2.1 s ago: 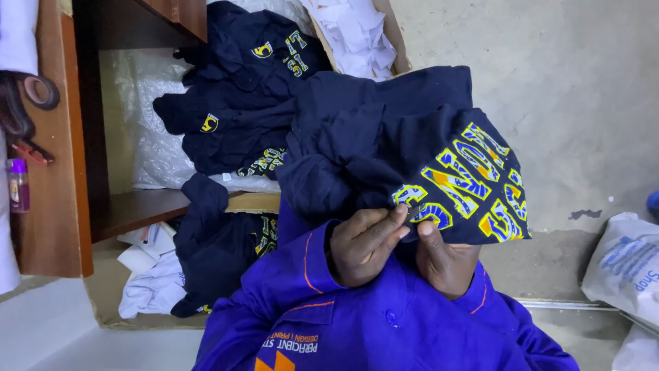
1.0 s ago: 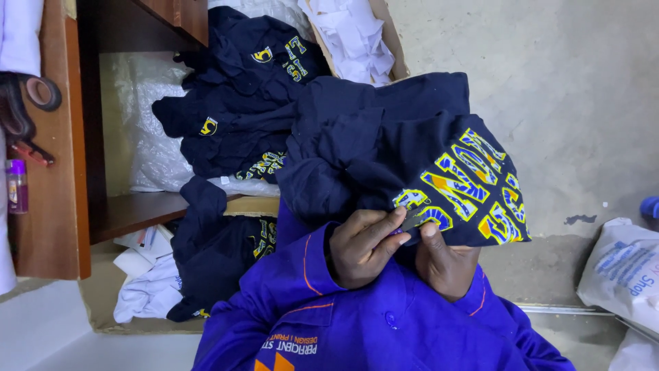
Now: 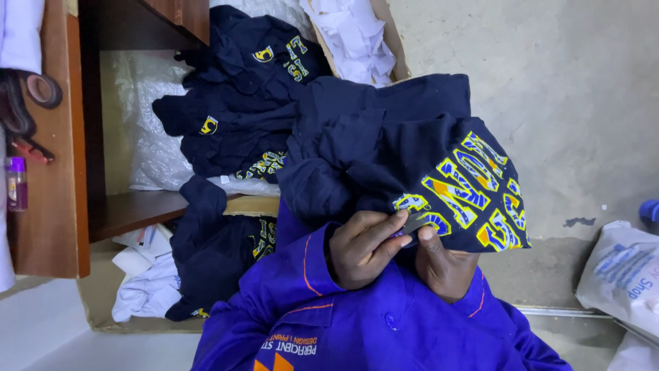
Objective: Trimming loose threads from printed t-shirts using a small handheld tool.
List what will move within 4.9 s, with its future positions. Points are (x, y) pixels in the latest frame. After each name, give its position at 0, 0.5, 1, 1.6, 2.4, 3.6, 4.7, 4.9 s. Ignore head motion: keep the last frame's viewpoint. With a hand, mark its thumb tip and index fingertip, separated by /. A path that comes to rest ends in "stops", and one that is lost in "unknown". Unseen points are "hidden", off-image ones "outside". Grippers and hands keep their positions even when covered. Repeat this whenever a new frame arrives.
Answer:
purple thread snips: (408, 227) (408, 224) (389, 234) (400, 240) (405, 239) (406, 231) (400, 239) (401, 240)
left hand: (407, 235)/(405, 211) (408, 233)/(408, 212) (401, 241)/(397, 210) (403, 246)/(404, 220) (404, 246)/(409, 220) (398, 241)/(405, 221) (398, 251)/(395, 225) (399, 250)/(396, 225)
right hand: (427, 226)/(437, 207) (433, 223)/(442, 196) (441, 205)/(417, 192) (469, 211)/(449, 184) (468, 222)/(452, 192) (461, 227)/(459, 198) (464, 231)/(476, 208) (461, 230)/(470, 205)

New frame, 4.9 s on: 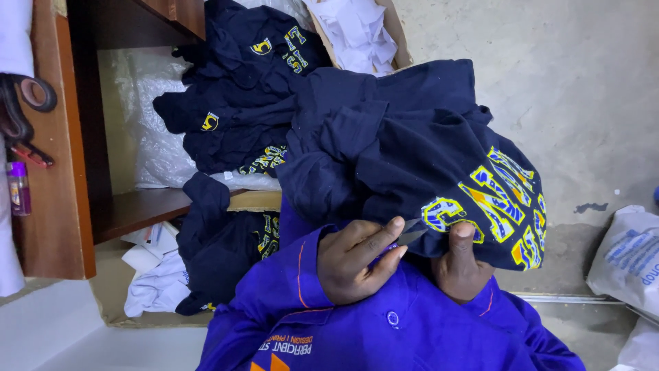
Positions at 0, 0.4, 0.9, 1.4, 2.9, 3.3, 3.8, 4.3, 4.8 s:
right hand: (464, 226)/(474, 199) (466, 225)/(465, 201) (465, 225)/(471, 199) (462, 227)/(466, 201) (464, 227)/(468, 200) (464, 227)/(458, 203) (463, 229)/(467, 203) (464, 229)/(464, 202) (463, 227)/(476, 203)

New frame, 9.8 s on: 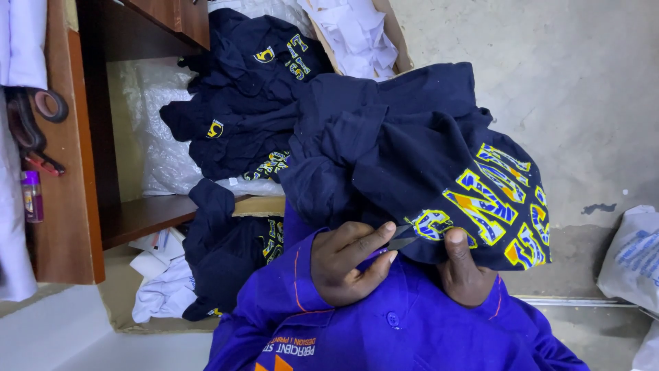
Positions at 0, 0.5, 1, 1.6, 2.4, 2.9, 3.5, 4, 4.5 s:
purple thread snips: (390, 243) (393, 245) (391, 244) (391, 244) (390, 244) (378, 247) (389, 244) (387, 246) (395, 247)

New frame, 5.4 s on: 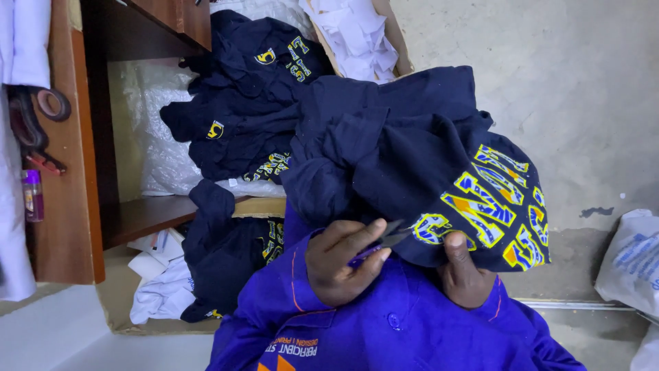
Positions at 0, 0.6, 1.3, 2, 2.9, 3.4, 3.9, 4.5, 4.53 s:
navy t-shirt with yellow and blue lettering: (413, 166) (411, 164) (411, 165) (400, 161) (407, 164) stops
purple thread snips: (381, 241) (391, 235) (387, 237) (353, 200) (401, 254) (391, 240) (389, 264) (394, 258) (393, 258)
left hand: (385, 250)/(381, 224) (392, 245)/(385, 223) (389, 245)/(381, 224) (399, 203)/(393, 192) (398, 248)/(412, 231) (422, 259)/(415, 209) (414, 277)/(413, 275) (411, 281)/(407, 225) (410, 278)/(407, 227)
right hand: (458, 235)/(474, 206) (459, 233)/(453, 199) (460, 232)/(461, 198) (415, 245)/(413, 224) (434, 247)/(439, 213) (430, 253)/(440, 217) (430, 250)/(442, 224) (435, 234)/(438, 218) (434, 236)/(438, 218)

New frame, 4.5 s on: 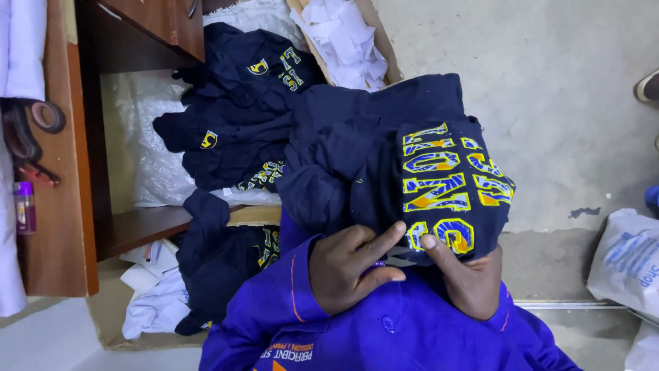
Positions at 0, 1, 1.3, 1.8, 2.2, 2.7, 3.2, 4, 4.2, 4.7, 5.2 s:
left hand: (404, 279)/(400, 229) (397, 270)/(399, 242) (400, 273)/(402, 243) (395, 272)/(397, 243) (395, 272)/(397, 243) (395, 273)/(397, 245) (396, 271)/(396, 243) (394, 271)/(396, 241) (393, 270)/(395, 243) (381, 264)/(387, 233) (392, 270)/(394, 242)
right hand: (425, 237)/(429, 220) (427, 235)/(431, 221) (424, 237)/(428, 223) (419, 246)/(428, 224) stops

